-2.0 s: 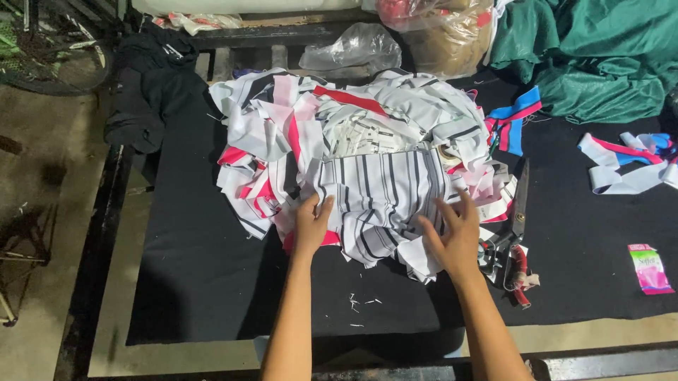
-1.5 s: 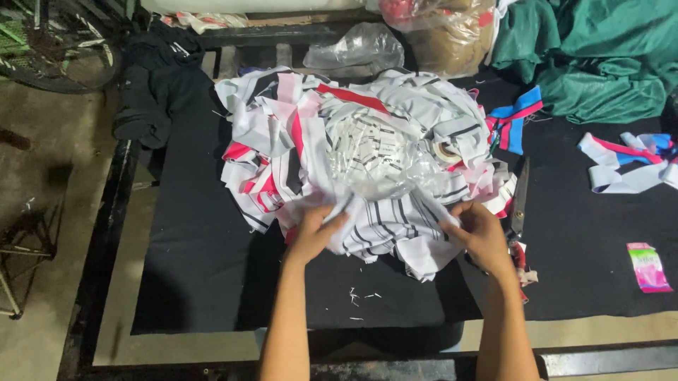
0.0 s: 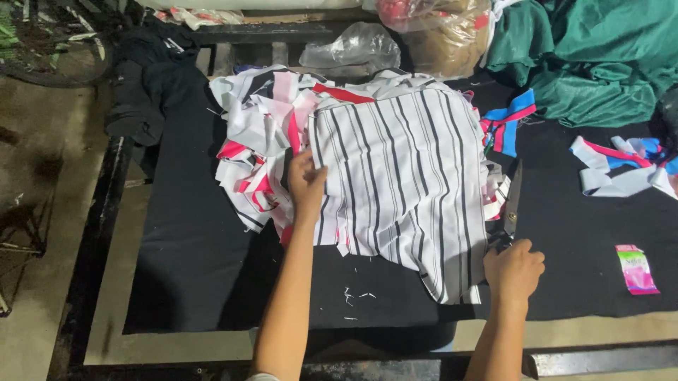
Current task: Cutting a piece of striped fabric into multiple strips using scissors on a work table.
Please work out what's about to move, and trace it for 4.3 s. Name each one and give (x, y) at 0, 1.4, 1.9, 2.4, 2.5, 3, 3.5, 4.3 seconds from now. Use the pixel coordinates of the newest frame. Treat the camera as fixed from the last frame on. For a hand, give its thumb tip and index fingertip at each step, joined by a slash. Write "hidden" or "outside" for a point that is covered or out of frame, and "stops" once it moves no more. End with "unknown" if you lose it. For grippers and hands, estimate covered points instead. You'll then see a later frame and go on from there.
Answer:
large black scissors: (509, 228) (509, 218) (512, 210) (560, 224) (578, 225) (442, 217) (379, 224) (372, 228)
left hand: (327, 168)/(311, 153) (321, 183)/(322, 179) (322, 180)/(322, 174) (324, 179)/(316, 198) (323, 178)/(317, 197) (322, 176)/(315, 168) (325, 175)/(322, 171) (334, 174)/(330, 169)
right hand: (499, 255)/(518, 255) (490, 229)/(516, 220) (493, 224)/(524, 214) (541, 234)/(560, 221) (554, 251)/(584, 231) (428, 238)/(421, 224) (394, 240)/(380, 227) (376, 241)/(365, 237)

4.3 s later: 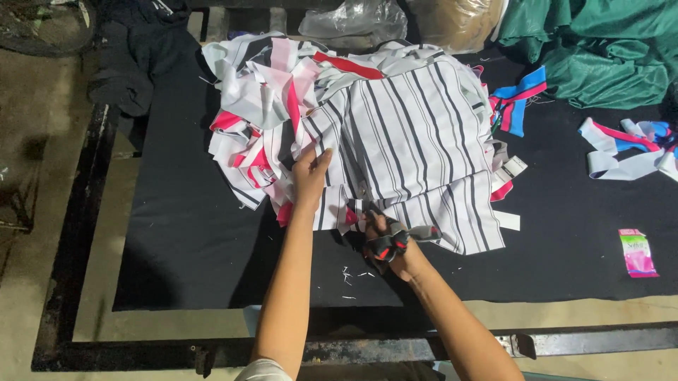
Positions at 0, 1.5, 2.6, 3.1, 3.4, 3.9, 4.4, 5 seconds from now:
large black scissors: (371, 206) (357, 208) stops
left hand: (332, 150)/(328, 145) (325, 155)/(314, 155) (313, 158)/(311, 151) (309, 157)/(303, 156) (309, 154)/(303, 152) (305, 155)/(301, 154) (305, 156)/(302, 158) (304, 156)/(300, 161)
right hand: (374, 220)/(363, 217) (352, 230)/(354, 226) (357, 234)/(349, 225) (358, 234)/(352, 237) (359, 233)/(357, 238) (355, 235)/(354, 236) (354, 235)/(353, 239) (357, 235)/(354, 233)

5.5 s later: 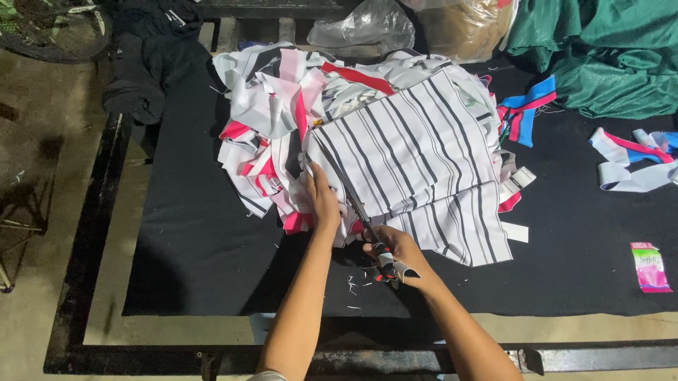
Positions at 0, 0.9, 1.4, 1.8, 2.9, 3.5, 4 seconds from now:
large black scissors: (362, 217) (348, 201) (341, 193) (337, 189) (342, 190) (342, 191) (474, 187)
left hand: (313, 165)/(309, 165) (317, 169)/(314, 165) (316, 169)/(311, 165) (317, 167)/(311, 163) (318, 169)/(316, 167) (319, 169)/(317, 168) (335, 165)/(324, 154)
right hand: (364, 245)/(364, 242) (361, 223)/(356, 221) (361, 221)/(356, 219) (356, 220)/(350, 221) (358, 225)/(355, 215) (356, 227)/(354, 217) (457, 188)/(475, 171)

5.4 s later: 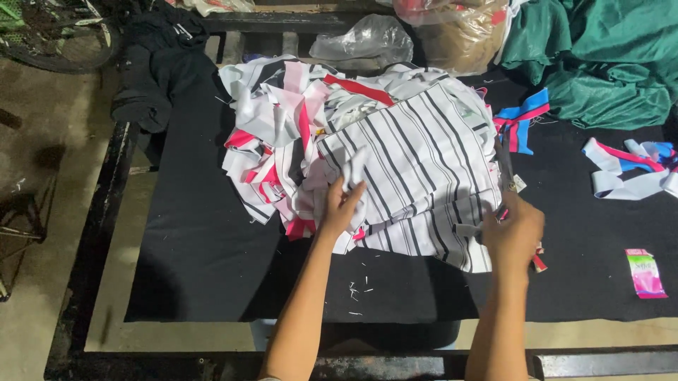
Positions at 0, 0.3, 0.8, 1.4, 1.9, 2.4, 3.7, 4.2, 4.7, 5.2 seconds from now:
white fabric with black stripes: (415, 173) (415, 173) (415, 173) (415, 173) (415, 173) (393, 164) (440, 149) (379, 73) hidden (418, 90)
narrow striped fabric strip: (354, 171) (387, 203) (404, 223) (395, 209) (404, 111) (322, 56) hidden hidden hidden hidden
left hand: (366, 181)/(364, 181) (394, 214)/(393, 210) (390, 231)/(397, 180) (383, 231)/(389, 192) (359, 188)/(355, 174) (353, 182)/(333, 168) (351, 120)/(358, 97) outside (274, 128)/(276, 97) (339, 1)/outside
right hand: (485, 208)/(497, 202) (392, 212)/(386, 218) (442, 197)/(450, 198) (420, 190)/(416, 197) (459, 29)/(478, 56) (395, 4)/outside (541, 48)/(549, 50) unknown

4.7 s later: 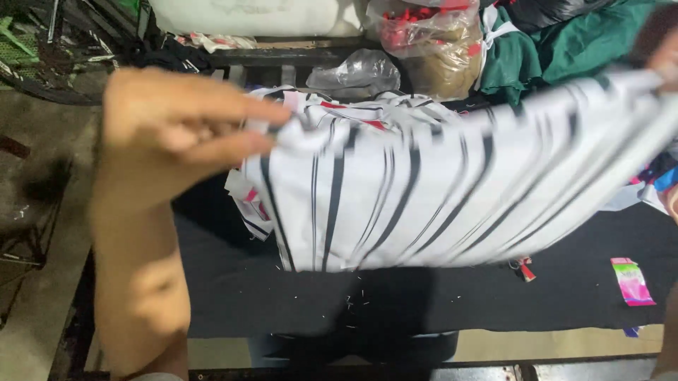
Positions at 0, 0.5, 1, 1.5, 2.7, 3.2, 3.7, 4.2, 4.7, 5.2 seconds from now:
white fabric with black stripes: (434, 185) (399, 117) (381, 148) (376, 165) (377, 75) (370, 165) stops
large black scissors: (521, 267) (521, 267) (521, 267) (521, 267) (521, 267) (521, 267) (490, 204) (495, 211) (520, 206) (452, 205)
left hand: (269, 143)/(271, 118) (328, 41)/(329, 19) (312, 103)/(296, 61) (349, 219)/(333, 217) (313, 128)/(306, 127) (339, 216)/(337, 213) (338, 220)/(336, 222) (338, 217)/(333, 217) (336, 217)/(329, 220) (401, 258)/(399, 237)

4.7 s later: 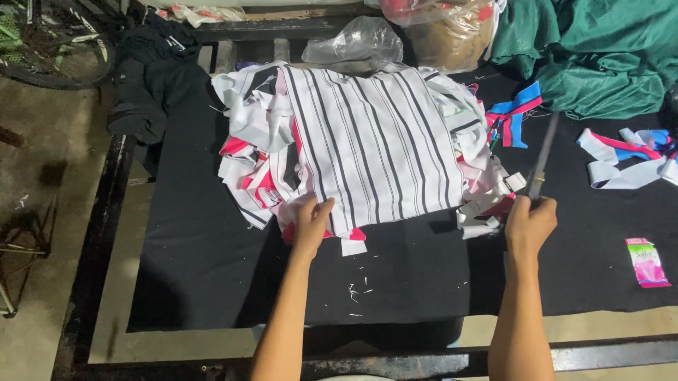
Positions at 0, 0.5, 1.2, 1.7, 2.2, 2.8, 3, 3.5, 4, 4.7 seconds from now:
large black scissors: (536, 185) (458, 194) (387, 182) (388, 191) (386, 205) (385, 187) (378, 185) (380, 183) (389, 192) (385, 196)
left hand: (334, 199)/(328, 202) (403, 241)/(401, 219) (400, 240)/(376, 209) (370, 218)/(369, 207) (342, 205)/(312, 183) (333, 204)/(313, 184) (330, 198)/(318, 186) (342, 198)/(321, 193) (350, 204)/(342, 214) (348, 198)/(340, 197)
right hand: (526, 201)/(531, 202) (440, 213)/(439, 204) (387, 212)/(380, 194) (383, 221)/(380, 206) (387, 211)/(385, 217) (384, 202)/(399, 205) (383, 203)/(399, 206) (383, 207)/(389, 210) (401, 193)/(391, 208) (403, 218)/(394, 210)

